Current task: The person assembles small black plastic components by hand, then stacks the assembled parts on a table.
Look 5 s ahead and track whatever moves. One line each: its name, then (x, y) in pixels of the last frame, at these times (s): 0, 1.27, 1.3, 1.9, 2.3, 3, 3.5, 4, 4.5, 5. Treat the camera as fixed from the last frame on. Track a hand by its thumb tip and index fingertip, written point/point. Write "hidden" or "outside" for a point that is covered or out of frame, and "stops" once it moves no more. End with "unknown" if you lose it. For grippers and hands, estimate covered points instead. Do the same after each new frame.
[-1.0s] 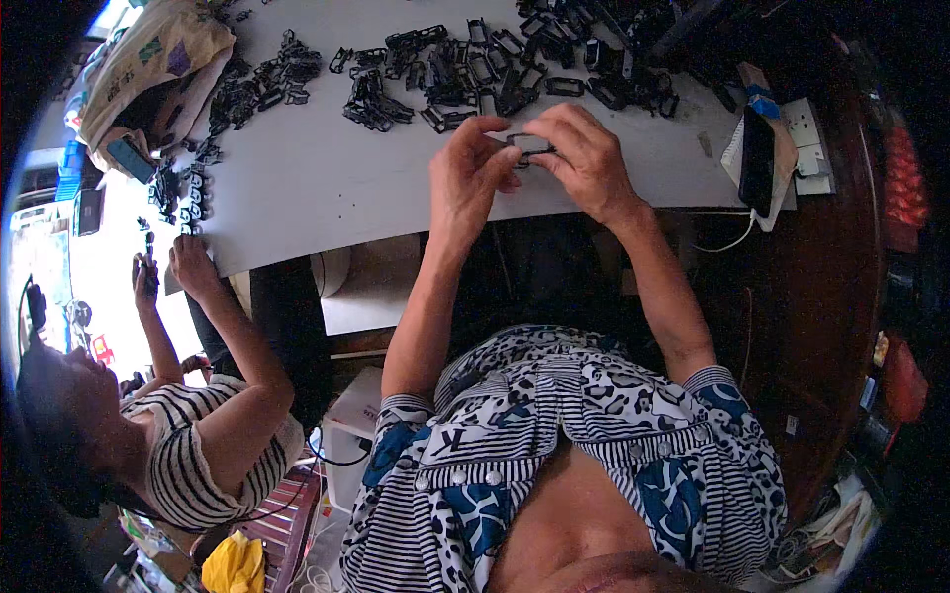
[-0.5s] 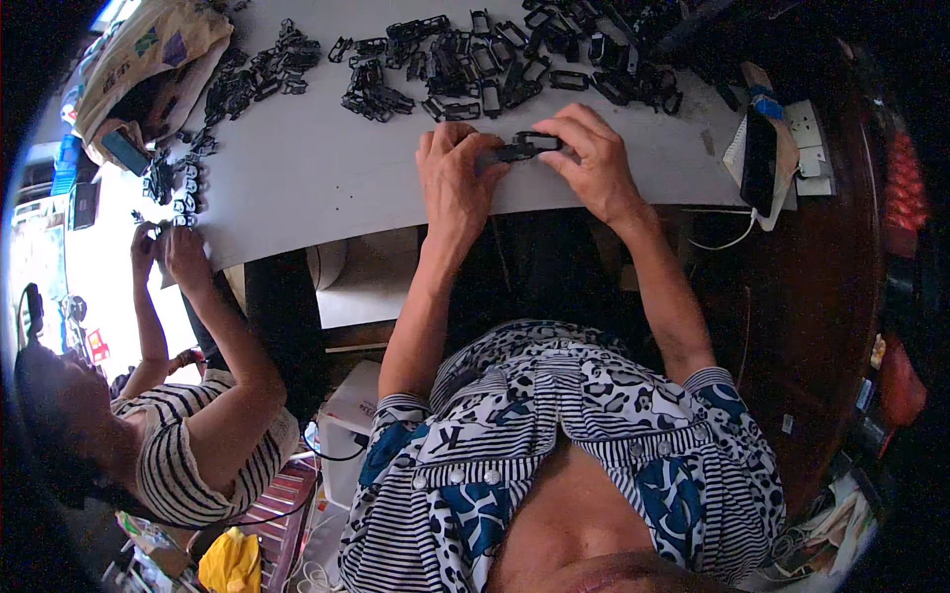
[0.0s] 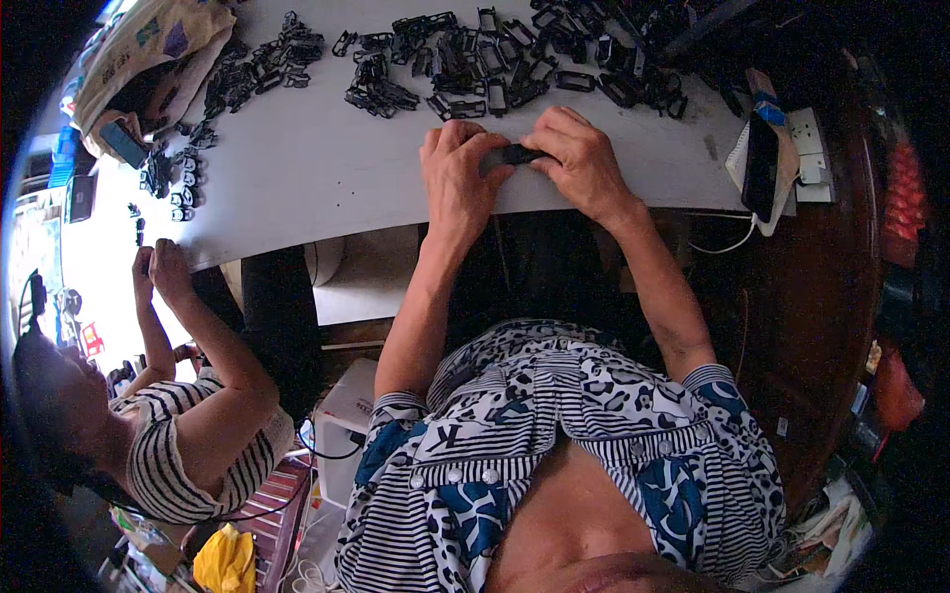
black plastic oval frame: (521, 153) (491, 169) stops
black plastic insert: (514, 154) (491, 169) stops
black plastic oval frame: (574, 82) (525, 78) (527, 78) (548, 114) (530, 112) (491, 120) (492, 135) stops
black plastic insert: hidden (475, 123) (475, 120) (501, 115) (497, 119) (485, 119) (492, 135) stops
black plastic oval frame: hidden hidden hidden (583, 78) (583, 78) (583, 78) (583, 78) (575, 84) (567, 91) (533, 87)
black plastic insert: hidden hidden hidden hidden hidden hidden (448, 71) (489, 93) (494, 102) (496, 105)
left hand: (504, 171)/(500, 139) (466, 133)/(473, 113) (464, 133)/(471, 112) (491, 125)/(499, 103) (478, 137)/(478, 107) (478, 139)/(478, 104) (431, 93)/(431, 71) (487, 103)/(489, 85) (483, 109)/(480, 83) (485, 118)/(484, 92)
right hand: (533, 167)/(530, 142) (521, 89)/(524, 65) (524, 90)/(527, 65) (560, 129)/(554, 102) (533, 131)/(533, 103) (512, 132)/(511, 117) (473, 79)/(469, 58) (555, 79)/(561, 65) (582, 82)/(577, 75) (541, 101)/(526, 74)

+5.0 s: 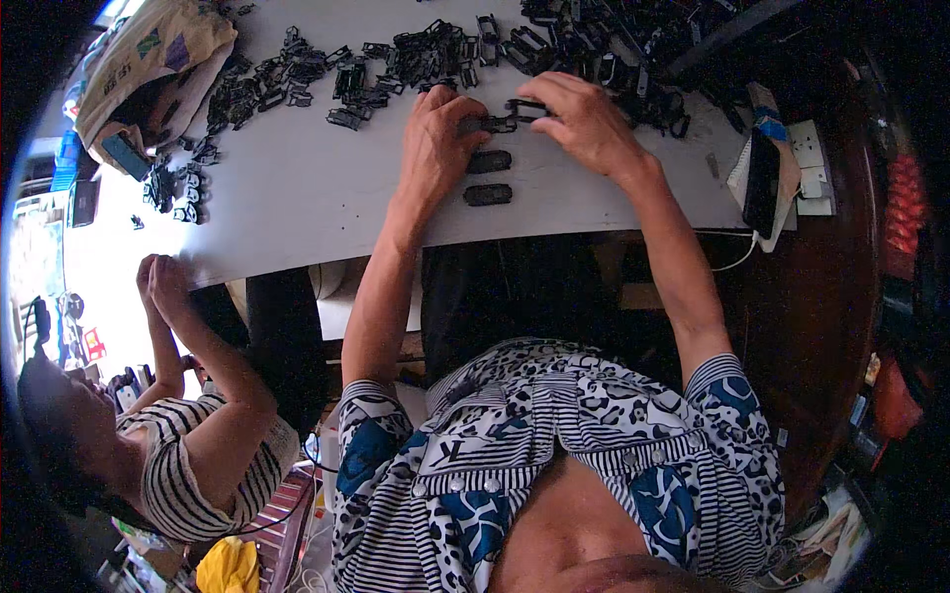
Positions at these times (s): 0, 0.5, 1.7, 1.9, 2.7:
black plastic oval frame: (530, 108) (496, 125) (492, 143) stops
black plastic insert: hidden hidden (458, 93) (460, 95) (484, 101)
black plastic oval frame: (487, 40) (487, 40) (487, 40) (488, 34) (514, 52)
left hand: (483, 138)/(482, 112) (488, 140)/(484, 111) (459, 102)/(457, 85) (469, 101)/(465, 89) (489, 105)/(488, 93)
right hand: (538, 121)/(523, 94) (518, 133)/(509, 114) (497, 39)/(503, 36) (485, 48)/(506, 39) (503, 66)/(513, 43)

